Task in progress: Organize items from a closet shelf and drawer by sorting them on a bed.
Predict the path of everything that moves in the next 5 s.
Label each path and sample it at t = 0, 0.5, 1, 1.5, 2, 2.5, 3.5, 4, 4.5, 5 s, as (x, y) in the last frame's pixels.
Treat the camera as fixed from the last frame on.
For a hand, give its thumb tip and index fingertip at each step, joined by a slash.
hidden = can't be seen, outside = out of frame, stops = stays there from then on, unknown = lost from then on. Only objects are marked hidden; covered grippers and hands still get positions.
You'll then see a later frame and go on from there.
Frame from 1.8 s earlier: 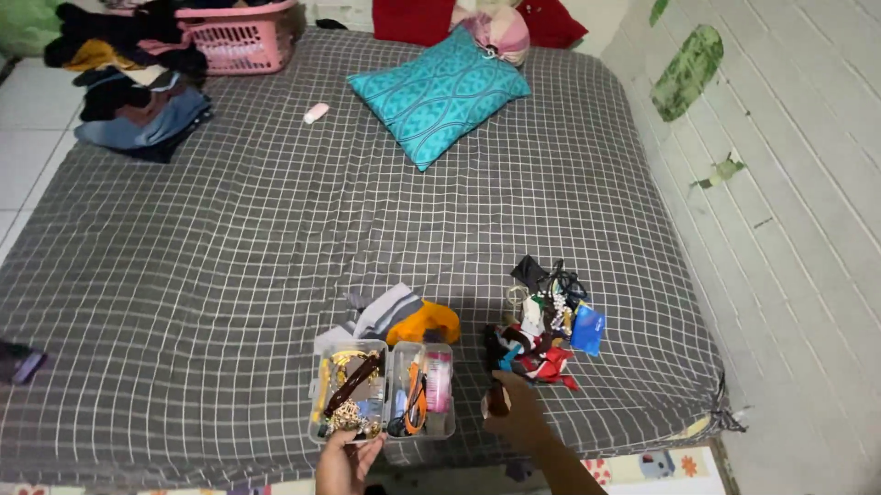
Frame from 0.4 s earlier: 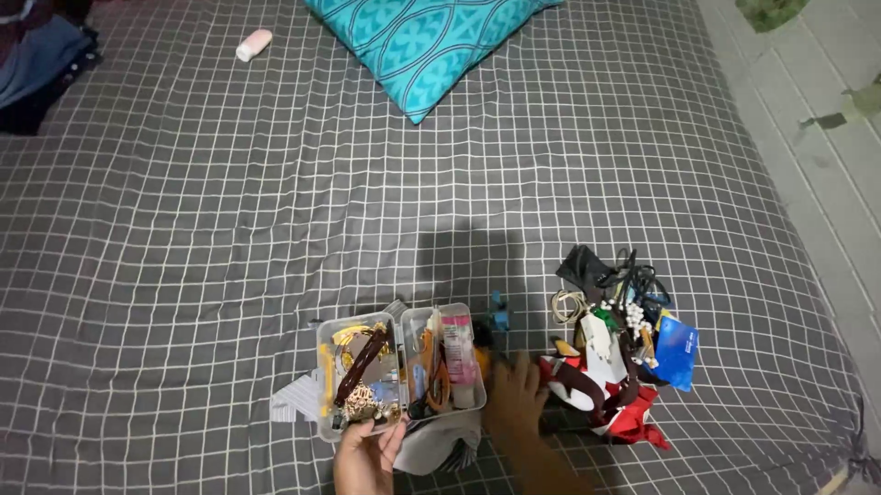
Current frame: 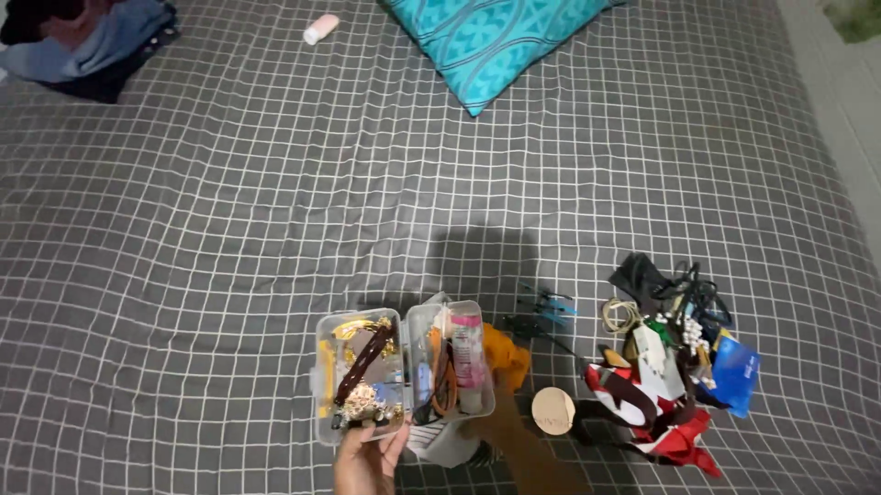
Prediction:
clear plastic accessory box: (405, 370) (270, 383) outside outside (420, 398) (457, 401) (472, 392) (472, 392) hidden hidden
grey and orange clothes bundle: (461, 419) (394, 427) (198, 422) (158, 367) (158, 367) (158, 367) (158, 367) (158, 367) (158, 367) hidden
left hand: (368, 423)/(378, 404) (242, 464)/(256, 429) outside outside (374, 446)/(392, 434) (419, 427)/(437, 438) outside unknown
right hand: (452, 402)/(476, 355) (359, 427)/(352, 404) (23, 379)/outside (108, 371)/(36, 387) (502, 466)/(510, 393) (516, 453)/(511, 405) outside unknown

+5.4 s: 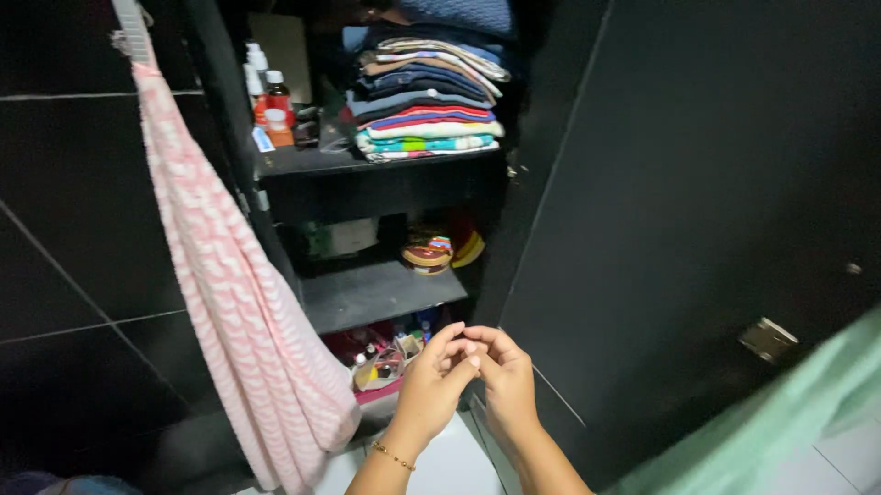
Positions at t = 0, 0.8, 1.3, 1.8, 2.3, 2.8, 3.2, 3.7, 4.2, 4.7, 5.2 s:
black drawer: (399, 188) (399, 188) (410, 187) (413, 200) (409, 225) (410, 234) (404, 221) (401, 211) (412, 203) stops
small metal ring: hidden (269, 156) (269, 156) (269, 156) (269, 156) (269, 156) (269, 156) (269, 156) (269, 156) (287, 160) (305, 165)
round brown Nextar tin: (427, 256) (427, 256) hidden hidden hidden (360, 316) (345, 283) outside hidden hidden hidden
left hand: (473, 359)/(463, 326) (381, 257)/(370, 247) (350, 245)/(339, 240) (325, 213)/(313, 204) (349, 248)/(332, 227) (350, 249)/(329, 231) (349, 240)/(325, 224) (329, 215)/(317, 207) (305, 213)/(299, 194) (283, 231)/(288, 221) (312, 200)/(305, 186)
right hand: (469, 345)/(464, 335) (431, 223)/(431, 220) (415, 196)/(420, 198) (479, 237)/(459, 252) (489, 266)/(460, 282) (545, 255)/(531, 260) (417, 242)/(428, 240) (403, 208)/(415, 217) (367, 201)/(377, 200) (272, 163)/(263, 141) (308, 169)/(310, 164)

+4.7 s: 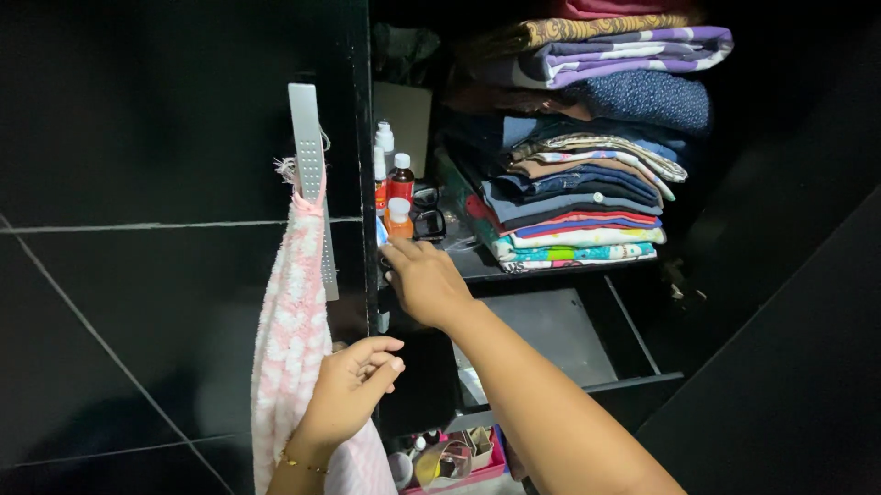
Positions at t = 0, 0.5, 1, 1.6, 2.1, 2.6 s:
black drawer: (557, 351) (557, 351) (557, 351) (557, 351) (550, 346) (530, 342)
small metal ring: (409, 271) (430, 278) hidden hidden hidden hidden
left hand: (396, 365)/(401, 347) (439, 332)/(426, 304) (408, 318)/(416, 308) (416, 315)/(423, 308) (471, 391)/(466, 351) (485, 361)/(467, 345)
right hand: (392, 275)/(385, 247) (435, 287)/(438, 280) (419, 277)/(419, 264) (420, 251)/(420, 225) (457, 276)/(448, 222) (592, 370)/(603, 317)

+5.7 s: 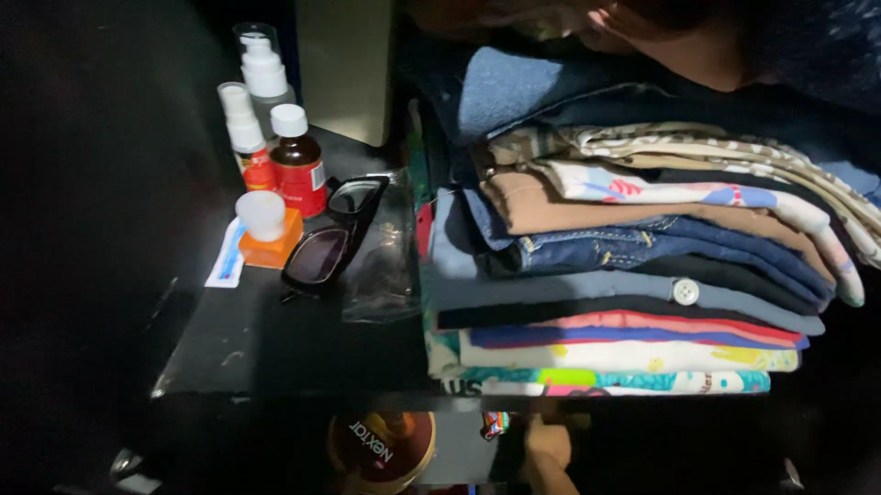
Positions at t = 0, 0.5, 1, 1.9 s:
red and yellow booklet: (567, 419) (545, 393) (543, 372) (453, 421)
right hand: (534, 416)/(542, 426) (552, 387)/(550, 391) (558, 372)/(570, 378) (484, 469)/(494, 457)

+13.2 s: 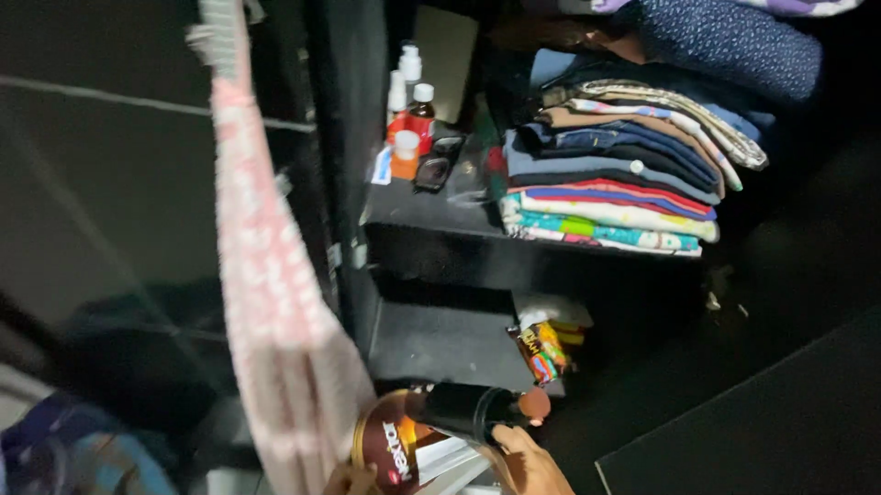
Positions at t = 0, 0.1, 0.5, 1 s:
round brown Nextar tin: hidden (395, 449) outside outside
red and yellow booklet: (452, 461) (437, 488) outside outside
black cup with makeup brush: (468, 410) (453, 431) outside outside
right hand: (490, 451)/(494, 432) (480, 471)/(478, 444) outside outside

